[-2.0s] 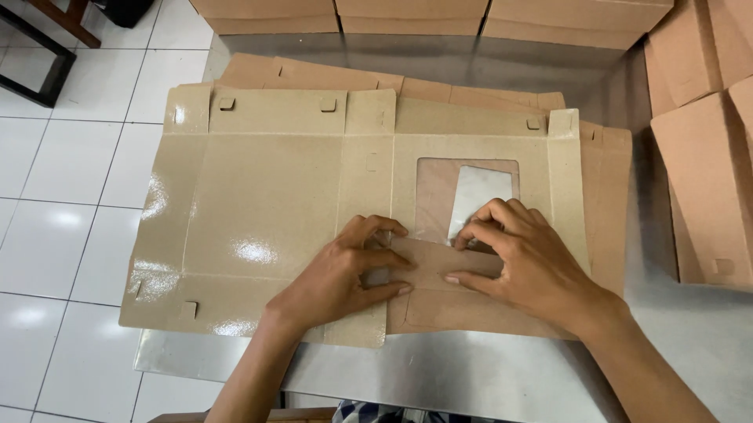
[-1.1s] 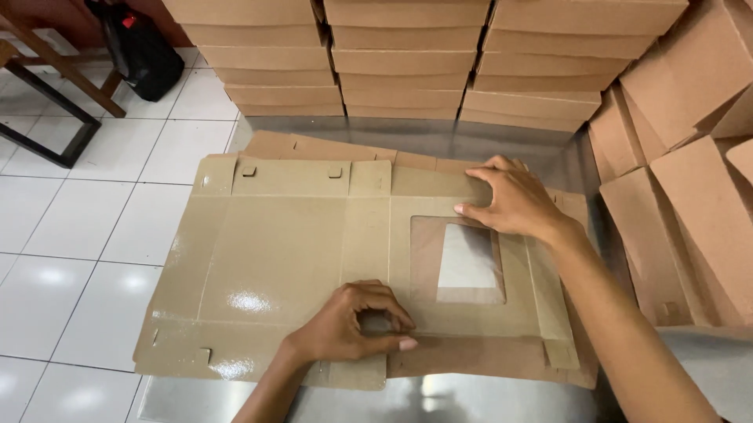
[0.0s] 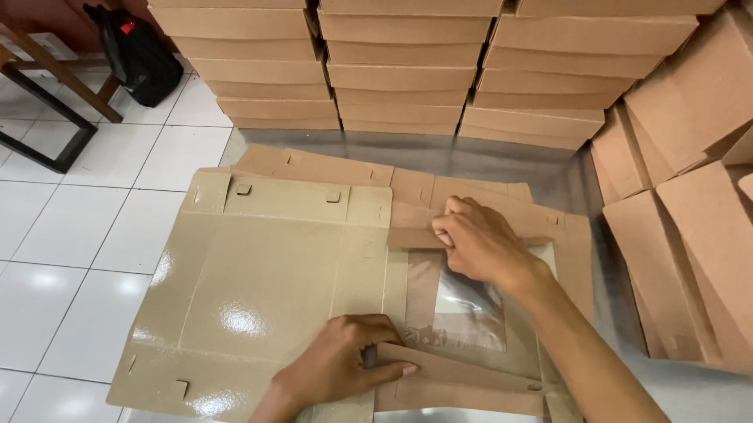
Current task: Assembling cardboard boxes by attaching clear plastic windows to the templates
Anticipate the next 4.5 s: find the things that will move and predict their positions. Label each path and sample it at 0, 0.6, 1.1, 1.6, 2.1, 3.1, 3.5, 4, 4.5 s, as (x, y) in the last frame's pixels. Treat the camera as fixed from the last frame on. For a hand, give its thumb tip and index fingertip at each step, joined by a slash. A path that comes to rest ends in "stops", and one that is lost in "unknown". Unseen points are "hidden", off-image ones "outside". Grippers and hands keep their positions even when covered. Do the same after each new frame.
cardboard box template with clear window: (353, 289) (365, 281) (363, 284) (360, 282) (362, 280) stops
left hand: (415, 370)/(397, 360) (429, 379)/(433, 368) outside/(388, 352) outside/(373, 364) (369, 305)/(379, 288) (380, 306)/(384, 287) stops
right hand: (469, 243)/(461, 250) (455, 224)/(456, 189) (438, 360)/(430, 336) (444, 359)/(440, 356) (444, 352)/(445, 354) (389, 345)/(406, 301) (365, 342)/(397, 300) (397, 348)/(403, 303) (396, 348)/(401, 302)

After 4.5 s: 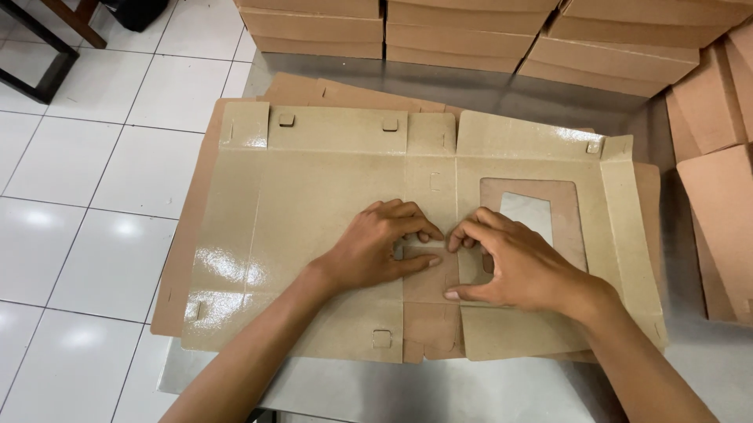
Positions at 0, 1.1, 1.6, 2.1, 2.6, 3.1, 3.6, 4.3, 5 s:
left hand: (433, 260)/(436, 241) (430, 260)/(433, 241) (430, 260)/(435, 240) (426, 265)/(433, 246) (423, 178)/(428, 162) (433, 168)/(438, 118) (458, 163)/(454, 137) (437, 219)/(437, 198) (445, 216)/(436, 197)
right hand: (451, 302)/(454, 254) (431, 298)/(443, 257) (455, 299)/(454, 263) (430, 283)/(455, 256) (440, 225)/(455, 150) (439, 210)/(464, 125) (471, 134)/(464, 112) (458, 160)/(469, 111) (410, 158)/(465, 99)

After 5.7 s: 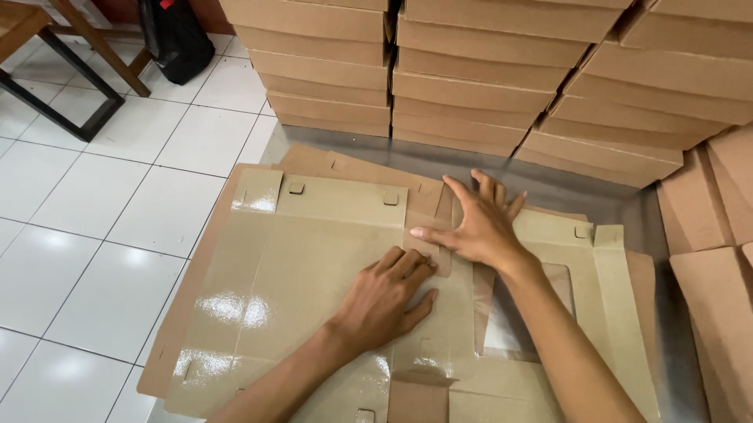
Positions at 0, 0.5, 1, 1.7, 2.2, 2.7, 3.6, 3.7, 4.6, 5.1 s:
cardboard box template with clear window: (407, 298) (408, 300) (408, 300) (407, 298) (406, 299) (408, 299) (405, 302) (408, 301) (423, 310) (429, 324)
left hand: (435, 292)/(434, 270) (434, 294)/(433, 275) (432, 289)/(430, 279) (434, 292)/(431, 277) (433, 292)/(430, 277) (429, 281)/(431, 268) (415, 195)/(404, 205) (422, 184)/(399, 196) outside/(425, 418) outside
right hand: (414, 235)/(445, 179) (438, 235)/(453, 186) (403, 231)/(446, 183) (451, 232)/(462, 186) (431, 232)/(459, 182) (442, 286)/(445, 246) (435, 417)/(419, 397) (437, 421)/(421, 389) (459, 305)/(452, 244) (494, 328)/(492, 265)

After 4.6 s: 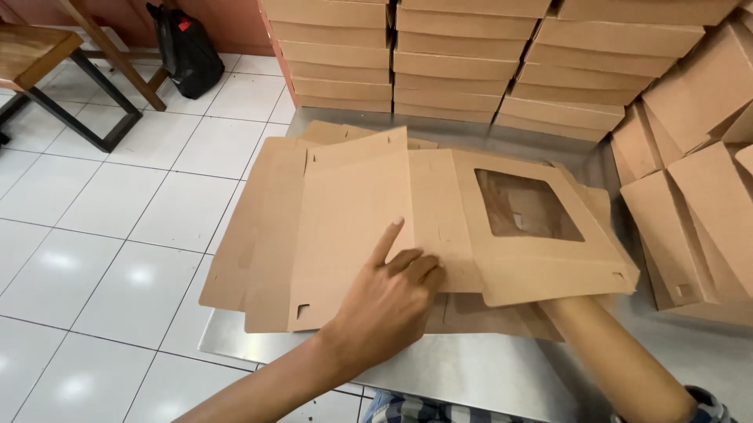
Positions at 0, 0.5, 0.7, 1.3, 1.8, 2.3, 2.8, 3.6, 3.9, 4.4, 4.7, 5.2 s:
cardboard box template with clear window: (426, 221) (431, 251) (424, 251) (419, 243) (420, 241) (418, 237) (417, 241) (419, 241) (418, 242) (419, 243) stops
left hand: (417, 285)/(431, 282) (436, 304)/(425, 310) (425, 297)/(417, 301) (434, 287)/(426, 261) (443, 291)/(440, 185) (440, 285)/(434, 186) (437, 288)/(435, 190) (438, 286)/(439, 193) (438, 287)/(440, 194) (436, 286)/(440, 196) (437, 286)/(439, 197) (431, 290)/(443, 204)
right hand: (454, 228)/(446, 182) (486, 264)/(481, 211) (491, 290)/(478, 239) (490, 364)/(482, 351) (451, 302)/(444, 203) (456, 301)/(440, 206) (421, 307)/(439, 204) (459, 304)/(441, 215) (460, 303)/(442, 216) (421, 307)/(437, 210) (415, 303)/(436, 209) (449, 304)/(444, 229)

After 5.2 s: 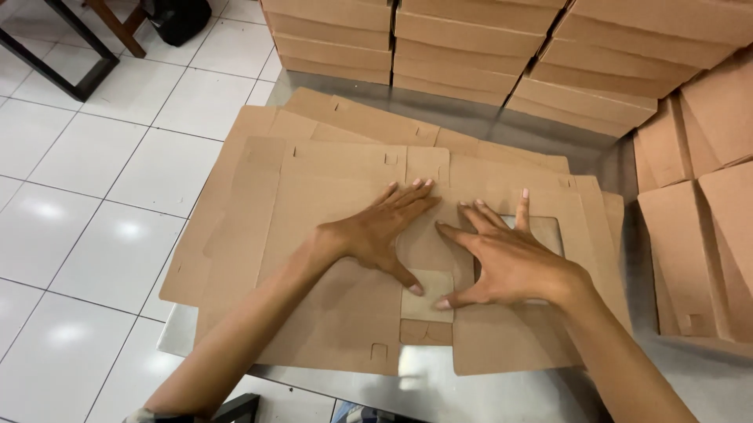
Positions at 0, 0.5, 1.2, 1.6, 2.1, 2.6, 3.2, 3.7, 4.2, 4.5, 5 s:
left hand: (419, 297)/(440, 198) (426, 179)/(419, 138) (434, 192)/(432, 180) (433, 246)/(428, 221) (436, 244)/(434, 222) (435, 246)/(433, 225) (437, 242)/(433, 219) (433, 248)/(433, 223) (434, 253)/(433, 227) (429, 254)/(438, 192) (424, 158)/(395, 167)
right hand: (437, 314)/(439, 226) (448, 187)/(457, 168) (461, 177)/(459, 174) (456, 193)/(462, 172) (435, 194)/(459, 168) (407, 188)/(451, 166) (454, 193)/(453, 166) (433, 191)/(448, 169) (431, 195)/(450, 175) (460, 208)/(457, 193) (418, 350)/(425, 325)

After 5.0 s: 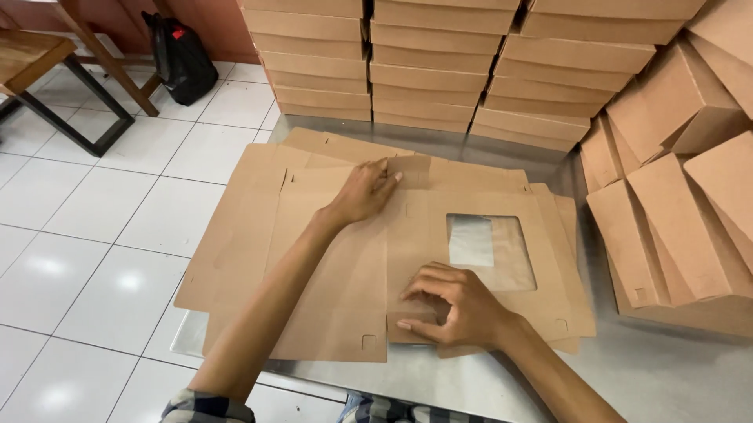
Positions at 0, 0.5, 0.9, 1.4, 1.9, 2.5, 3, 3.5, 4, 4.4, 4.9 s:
cardboard box template with clear window: (398, 249) (375, 204) (352, 205) (342, 182) (388, 189) (403, 268) (400, 257) (401, 258) (401, 257) (401, 257) (399, 251)
left hand: (401, 173)/(377, 182) (381, 121)/(352, 136) (357, 106)/(341, 88) (370, 92)/(368, 71) (401, 238)/(395, 247) (409, 315)/(394, 327) (416, 307)/(415, 287) (410, 274)/(417, 246) (414, 219)/(422, 167) (424, 218)/(425, 216) (404, 198)/(413, 193)
right hand: (400, 324)/(406, 304) (383, 279)/(391, 280) (375, 261)/(385, 265) (377, 281)/(382, 281) (390, 251)/(393, 213) (424, 332)/(450, 276) (459, 409)/(426, 348) (408, 324)/(423, 230) (407, 329)/(421, 236) (407, 326)/(419, 238) (417, 308)/(421, 231)

